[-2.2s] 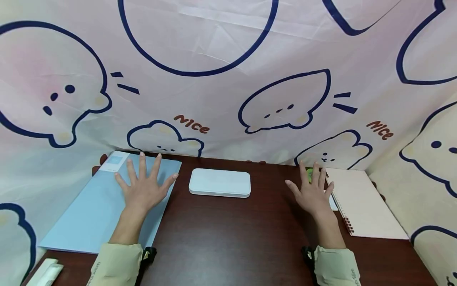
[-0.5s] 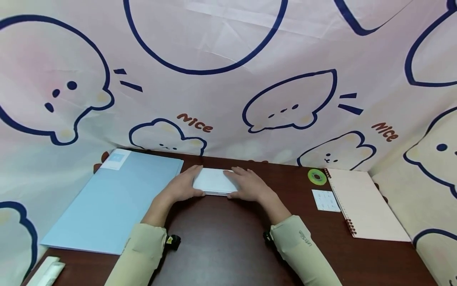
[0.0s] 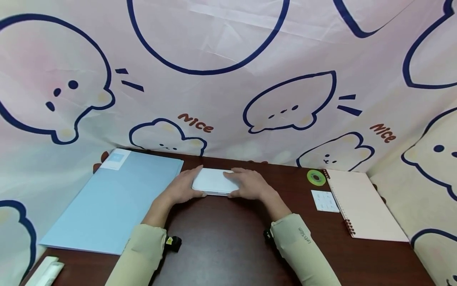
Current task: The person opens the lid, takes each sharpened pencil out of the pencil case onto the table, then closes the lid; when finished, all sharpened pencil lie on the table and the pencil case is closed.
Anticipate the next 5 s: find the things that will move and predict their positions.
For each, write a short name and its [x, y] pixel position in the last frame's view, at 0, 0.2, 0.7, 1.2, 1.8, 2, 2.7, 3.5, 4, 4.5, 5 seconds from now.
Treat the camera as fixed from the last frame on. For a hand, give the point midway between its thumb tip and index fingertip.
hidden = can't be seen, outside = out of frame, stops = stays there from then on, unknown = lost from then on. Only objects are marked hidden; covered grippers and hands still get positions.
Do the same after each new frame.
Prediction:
white pencil case with hinged lid: [218, 181] [219, 181] [219, 181] [222, 181] [223, 177] stops
right hand: [221, 184] [221, 184] [221, 183] [222, 177] [239, 160] [244, 160] [246, 153] [256, 162] [241, 174] [235, 182] [236, 185]

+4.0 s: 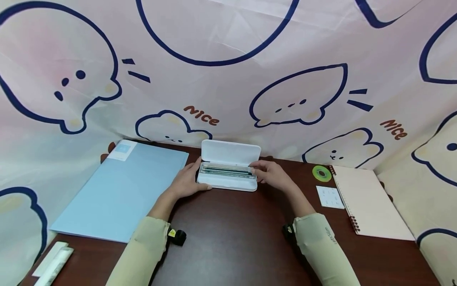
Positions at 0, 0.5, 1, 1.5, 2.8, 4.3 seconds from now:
green striped pencil: hidden [228, 169] [227, 170] [233, 169] [284, 175] [287, 175]
right hand: [246, 169] [240, 176] [240, 179] [249, 175] [294, 178] [252, 172]

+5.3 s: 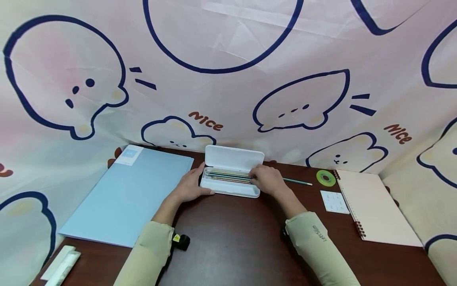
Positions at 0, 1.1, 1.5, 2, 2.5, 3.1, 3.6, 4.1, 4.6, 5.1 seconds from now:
teal striped pencil: [232, 174] [267, 174] [287, 179] [291, 181] [290, 181] [289, 182] [293, 183] stops
right hand: [246, 180] [280, 175] [300, 182] [305, 186] [304, 185] [298, 180] [275, 178] [258, 178] [245, 181] [242, 183]

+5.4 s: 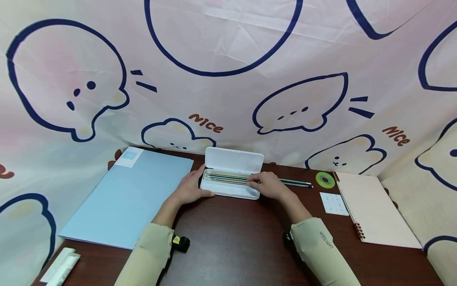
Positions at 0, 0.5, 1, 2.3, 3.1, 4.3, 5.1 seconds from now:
teal striped pencil: hidden hidden [231, 179] [237, 175] [264, 173] [291, 183] [295, 181]
right hand: [242, 184] [240, 184] [240, 186] [243, 181] [266, 179] [300, 189] [296, 185]

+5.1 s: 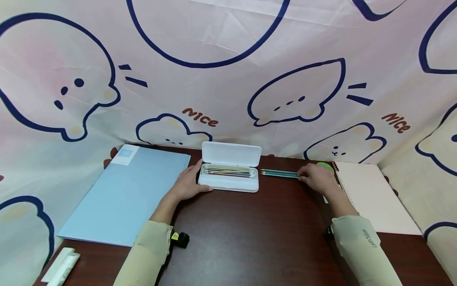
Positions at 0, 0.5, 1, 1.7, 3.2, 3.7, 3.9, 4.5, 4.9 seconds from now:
right hand: [294, 178] [296, 178] [293, 176] [268, 174] [243, 173] stops

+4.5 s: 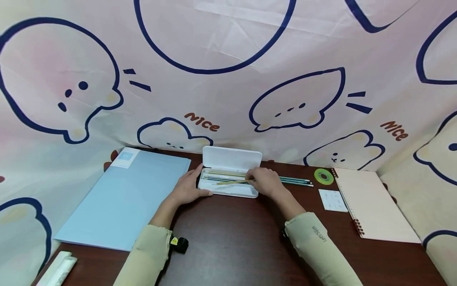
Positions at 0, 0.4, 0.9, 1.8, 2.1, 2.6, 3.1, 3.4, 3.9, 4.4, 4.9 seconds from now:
yellow striped pencil: [236, 182] [233, 179] [257, 176] [286, 182] [288, 184] [288, 185] [287, 185] [287, 185] [281, 184] stops
right hand: [243, 181] [244, 180] [264, 178] [294, 184] [298, 187] [298, 188] [296, 187] [295, 185] [287, 181] [287, 183] [274, 180]

